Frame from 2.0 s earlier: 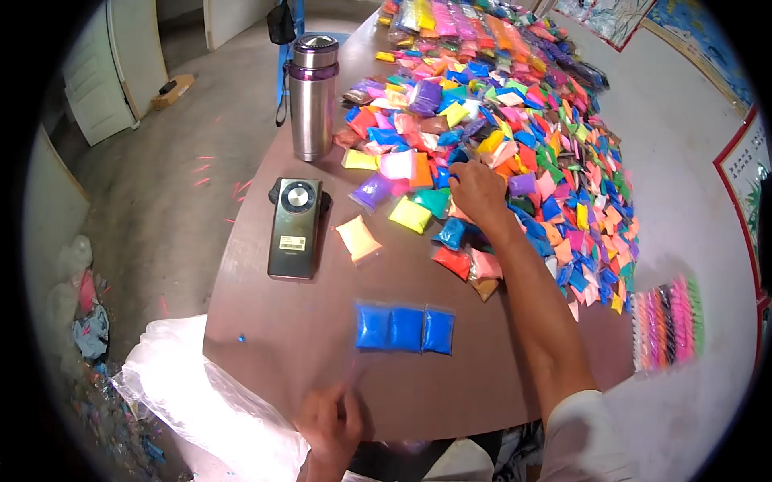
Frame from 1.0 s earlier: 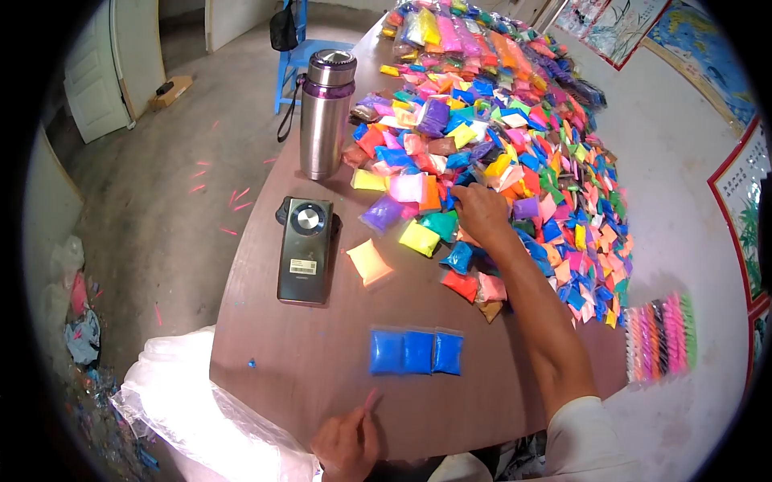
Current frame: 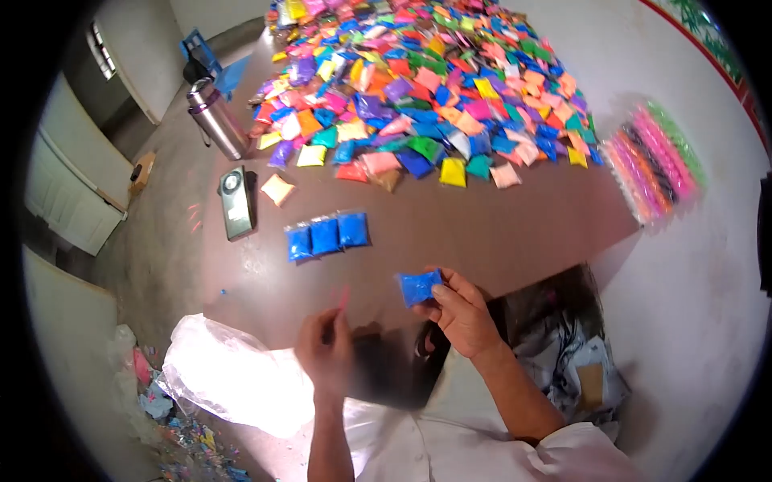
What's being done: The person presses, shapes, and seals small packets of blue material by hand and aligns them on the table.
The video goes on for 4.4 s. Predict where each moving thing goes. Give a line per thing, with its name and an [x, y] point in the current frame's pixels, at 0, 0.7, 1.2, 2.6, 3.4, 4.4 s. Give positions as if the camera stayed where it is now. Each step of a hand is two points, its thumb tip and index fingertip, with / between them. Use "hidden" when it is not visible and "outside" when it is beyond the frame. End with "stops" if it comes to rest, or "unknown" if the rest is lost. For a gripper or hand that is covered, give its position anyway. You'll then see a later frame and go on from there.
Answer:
small blue packet: [420, 287] [448, 320] [444, 320] [452, 322] [458, 322] [460, 320]
pink plastic sculpting tool: [341, 304] [435, 321] [437, 313] [439, 307] [438, 315] [448, 314]
left hand: [340, 315]/[335, 313] [427, 329]/[425, 329] [427, 319]/[423, 320] [430, 312]/[426, 310] [429, 323]/[424, 322] [438, 321]/[435, 320]
right hand: [437, 291]/[430, 264] [459, 323]/[455, 316] [449, 326]/[451, 320] [452, 324]/[448, 318] [459, 316]/[453, 319] [464, 315]/[457, 316]

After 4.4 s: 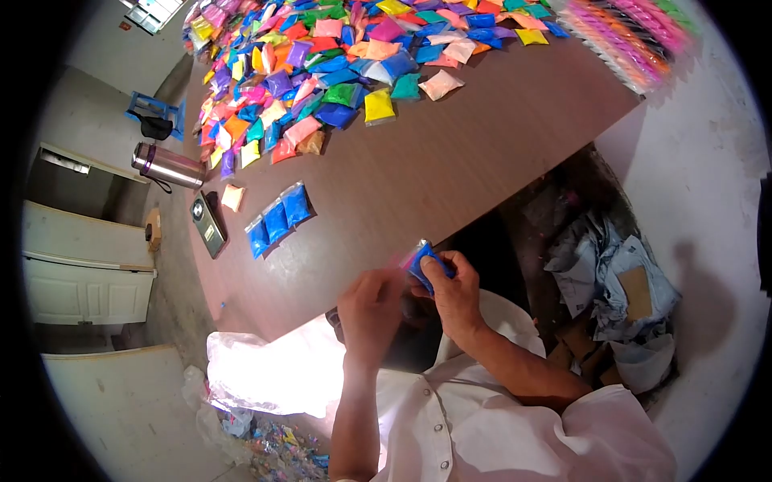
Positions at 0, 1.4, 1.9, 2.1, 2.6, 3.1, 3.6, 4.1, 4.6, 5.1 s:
small blue packet: [427, 265] [407, 247] [410, 250] [413, 249] [411, 246] [411, 248] [411, 252] [410, 253] [398, 267] [393, 265]
pink plastic sculpting tool: [403, 264] [381, 247] [393, 237] [408, 235] [403, 236] [383, 246] [379, 259] [376, 268] [380, 268] [374, 279]
left hand: [393, 275]/[390, 274] [371, 257]/[371, 258] [384, 245]/[381, 243] [394, 245]/[391, 241] [389, 244]/[387, 241] [374, 257]/[373, 255] [369, 272]/[367, 273] [366, 282]/[365, 282] [375, 282]/[371, 283] [372, 294]/[368, 297]
right hand: [426, 259]/[426, 261] [414, 270]/[407, 253] [416, 277]/[413, 251] [417, 274]/[413, 251] [418, 265]/[418, 246] [412, 274]/[416, 237] [417, 281]/[419, 240] [411, 280]/[419, 247] [404, 289]/[404, 251] [408, 281]/[402, 252]

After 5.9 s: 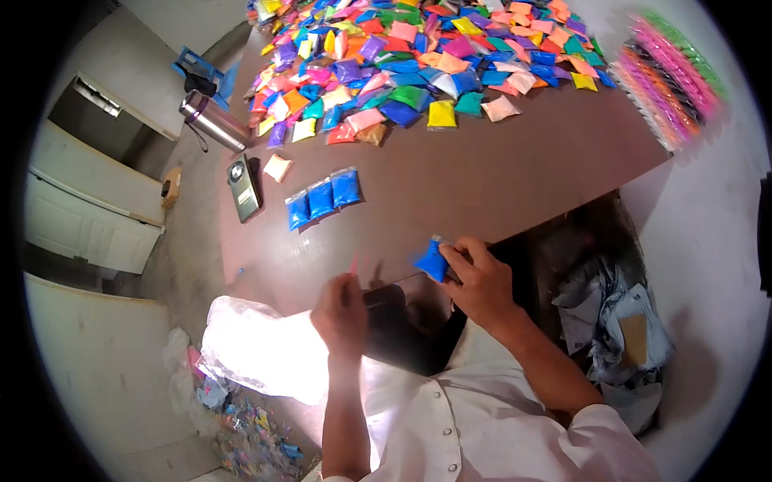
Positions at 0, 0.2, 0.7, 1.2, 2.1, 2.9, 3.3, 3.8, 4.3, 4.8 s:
small blue packet: [433, 261] [432, 265] [414, 279] [398, 249] [394, 234] [396, 222] [394, 218] [392, 223] [391, 228] [387, 231]
pink plastic sculpting tool: [353, 270] [296, 265] [287, 282] stops
left hand: [352, 279]/[352, 280] [292, 276]/[290, 275] [404, 268]/[411, 266] [390, 241]/[392, 241] [388, 223]/[386, 226] [389, 225]/[393, 230] [386, 232]/[390, 236] [386, 229]/[391, 227] [383, 228]/[387, 225] [378, 230]/[383, 226]
right hand: [441, 277]/[444, 253] [440, 283]/[436, 254] [423, 287]/[413, 265] [401, 225]/[397, 225] [396, 214]/[399, 216] [398, 205]/[403, 209] [403, 211]/[409, 206] [395, 216]/[398, 209] [393, 219]/[395, 217] [389, 222]/[392, 218]

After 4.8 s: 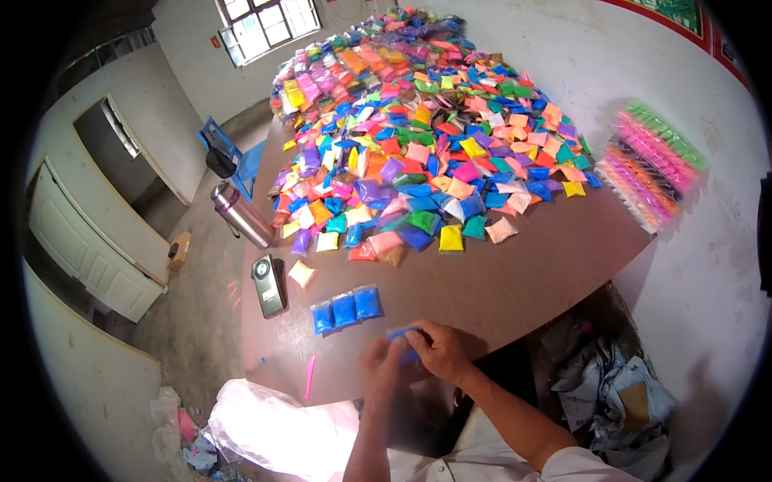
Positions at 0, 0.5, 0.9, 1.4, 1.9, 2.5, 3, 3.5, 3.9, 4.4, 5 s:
left hand: [398, 342]/[401, 338] [394, 339]/[398, 340] [396, 337]/[403, 342] [397, 335]/[401, 337] [395, 335]/[400, 349] [413, 343]/[411, 353] [407, 341]/[407, 345] [403, 341]/[406, 350] [401, 336]/[407, 347] stops
right hand: [408, 336]/[409, 332] [406, 335]/[408, 332] [407, 336]/[410, 336] [410, 333]/[414, 333] [406, 330]/[413, 333] [419, 320]/[421, 327] [416, 323]/[418, 329] stops

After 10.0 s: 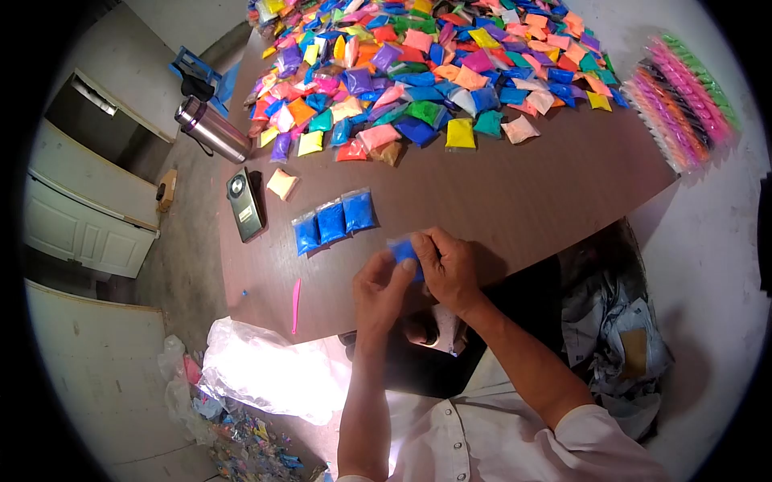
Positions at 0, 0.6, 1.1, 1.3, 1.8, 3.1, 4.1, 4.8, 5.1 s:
left hand: [408, 262]/[407, 254] [415, 267]/[410, 252] [413, 264]/[409, 249] [411, 263]/[408, 252] [414, 265]/[410, 254] [400, 260]/[402, 253] [395, 262]/[397, 255] [402, 260]/[404, 263] [392, 260]/[395, 260]
right hand: [415, 237]/[417, 244] [418, 233]/[416, 241] [415, 236]/[423, 245] [414, 236]/[422, 245] [417, 237]/[415, 236] [409, 252]/[409, 251] stops

